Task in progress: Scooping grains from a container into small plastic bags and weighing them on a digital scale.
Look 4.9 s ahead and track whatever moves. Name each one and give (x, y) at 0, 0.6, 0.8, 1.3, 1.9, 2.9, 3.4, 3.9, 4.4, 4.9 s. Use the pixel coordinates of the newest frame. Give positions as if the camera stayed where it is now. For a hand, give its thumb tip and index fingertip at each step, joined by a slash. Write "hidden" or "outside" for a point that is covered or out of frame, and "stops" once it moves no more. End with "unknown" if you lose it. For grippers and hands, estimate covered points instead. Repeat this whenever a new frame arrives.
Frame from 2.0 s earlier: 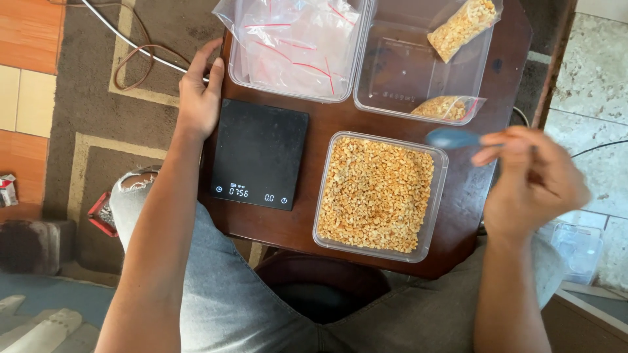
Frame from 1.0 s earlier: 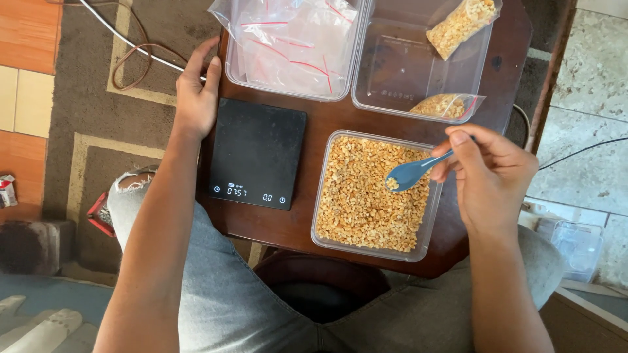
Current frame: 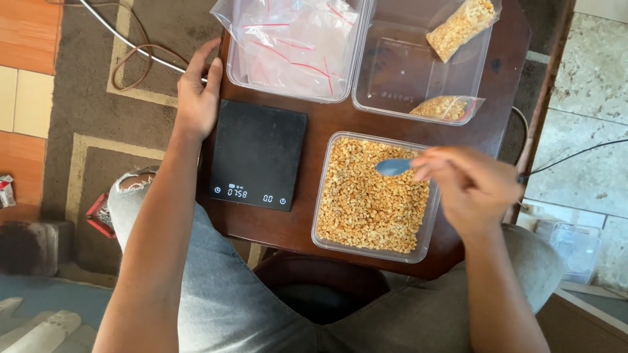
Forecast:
small blue plastic spoon: (406, 165) (411, 176) (420, 167) (508, 123) (433, 153) (392, 179) (376, 191) (409, 171) (409, 173) (417, 204)
right hand: (436, 153)/(432, 151) (441, 148)/(437, 137) (452, 140)/(449, 130) (572, 110)/(569, 101) (470, 139)/(467, 132) (414, 161)/(408, 158) (400, 170)/(389, 170) (433, 152)/(426, 147) (437, 153)/(431, 149) (421, 178)/(412, 171)

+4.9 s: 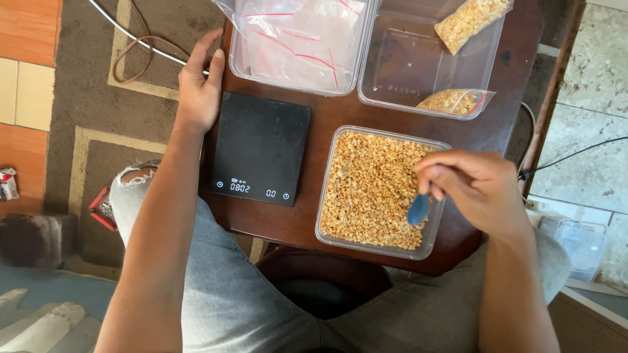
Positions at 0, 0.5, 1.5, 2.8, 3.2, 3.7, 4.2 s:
small blue plastic spoon: (423, 199) (364, 205) (384, 140) (397, 176) (424, 164) (518, 121) (524, 108)
left hand: (219, 57)/(220, 32) (219, 56)/(220, 32) (220, 57)/(221, 31) (218, 56)/(209, 30) (223, 58)/(209, 34) (222, 58)/(225, 56) (221, 57)/(227, 60)
right hand: (428, 173)/(419, 165) (388, 190)/(372, 185) (408, 137)/(403, 123) (405, 162)/(402, 154) (460, 133)/(453, 126) (591, 100)/(578, 96) (563, 114)/(556, 106)

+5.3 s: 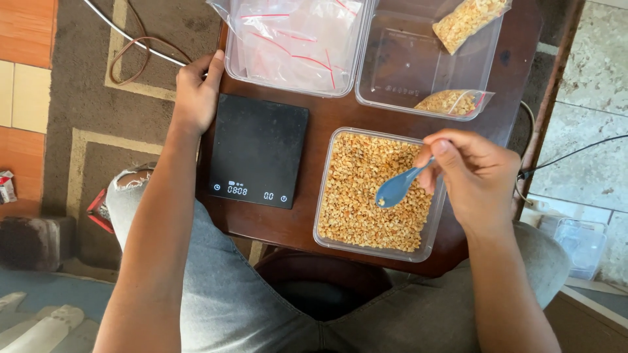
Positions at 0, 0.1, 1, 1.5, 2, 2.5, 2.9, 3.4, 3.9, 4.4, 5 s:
small blue plastic spoon: (408, 177) (414, 175) (513, 111) (389, 182) (413, 166) (421, 161) (531, 109) (469, 138) (390, 185) (410, 174) (528, 110)
right hand: (435, 145)/(428, 139) (447, 138)/(438, 133) (549, 118)/(542, 115) (405, 166)/(401, 157) (442, 139)/(437, 130) (460, 131)/(454, 121) (602, 109)/(588, 100) (518, 133)/(512, 125) (400, 165)/(396, 156) (441, 139)/(435, 130) (609, 104)/(599, 93)

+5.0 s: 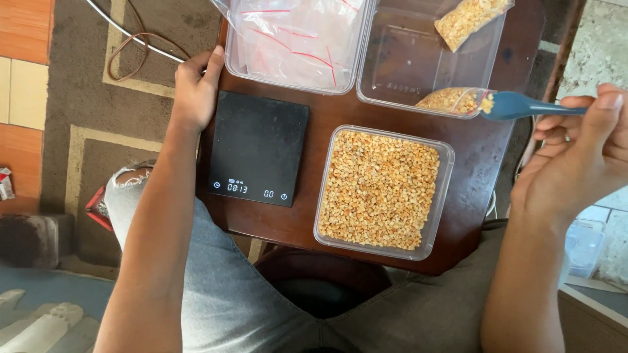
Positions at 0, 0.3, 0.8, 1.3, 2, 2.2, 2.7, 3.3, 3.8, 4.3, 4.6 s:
small blue plastic spoon: (532, 107) (529, 103) (389, 181) (395, 186) (533, 109) (521, 107) (426, 148) (396, 162) (409, 165) (405, 169) (405, 169)
left hand: (217, 52)/(225, 59) (216, 53)/(223, 56) (216, 52)/(223, 54) (217, 53)/(224, 56) (217, 53)/(226, 61) (215, 52)/(223, 58) (215, 52)/(223, 56) (216, 51)/(223, 55) (216, 45)/(216, 46) (103, 73)/(88, 55) (128, 161)/(123, 169)
right hand: (614, 101)/(604, 89) (572, 107)/(565, 98) (405, 167)/(402, 156) (411, 163)/(408, 153) (615, 107)/(613, 87) (585, 103)/(580, 86) (462, 134)/(455, 131) (409, 160)/(406, 145) (420, 154)/(429, 151) (467, 190)/(514, 172) (436, 199)/(483, 179)

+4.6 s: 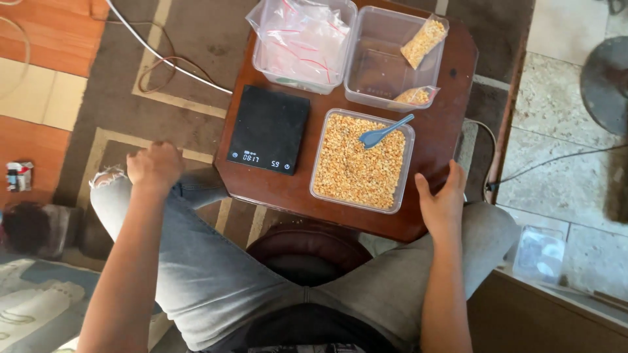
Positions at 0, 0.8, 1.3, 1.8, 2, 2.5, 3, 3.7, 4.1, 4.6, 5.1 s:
left hand: (175, 151)/(167, 159) (245, 180)/(241, 152) (259, 177)/(234, 143) (212, 167)/(177, 155) (166, 173)/(149, 140) (123, 156)/(65, 140) (231, 290)/(240, 259) (296, 239)/(304, 222) (301, 242)/(325, 224) (351, 269)/(360, 242) (343, 287)/(349, 281)
right hand: (417, 176)/(451, 162) (423, 172)/(452, 156) (427, 173)/(455, 157) (441, 169)/(472, 154) (451, 167)/(481, 153) (453, 169)/(482, 153) (483, 163)/(502, 155) (494, 167)/(495, 160) (494, 163)/(491, 158) (464, 169)/(485, 157) (436, 153)/(463, 131)

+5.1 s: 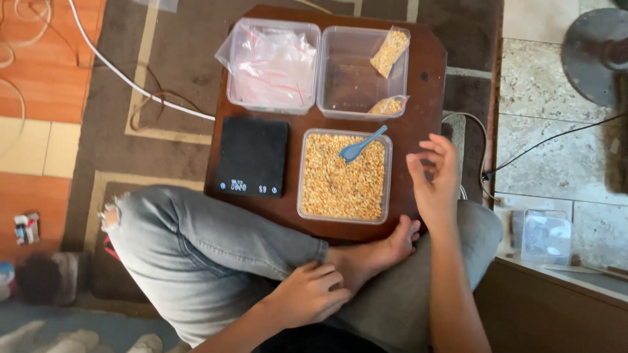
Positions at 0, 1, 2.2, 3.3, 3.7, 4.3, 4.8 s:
small blue plastic spoon: (363, 144) (350, 149) (363, 145) (393, 117) (345, 152) (353, 144) (351, 151)
left hand: (341, 301)/(346, 294) (183, 164)/(187, 161) (197, 171)/(189, 168) stops
right hand: (410, 161)/(432, 138) (357, 141)/(352, 138) (380, 127)/(376, 124) (413, 111)/(415, 105) (356, 142)/(350, 142) (366, 133)/(361, 132) (361, 137)/(355, 134)

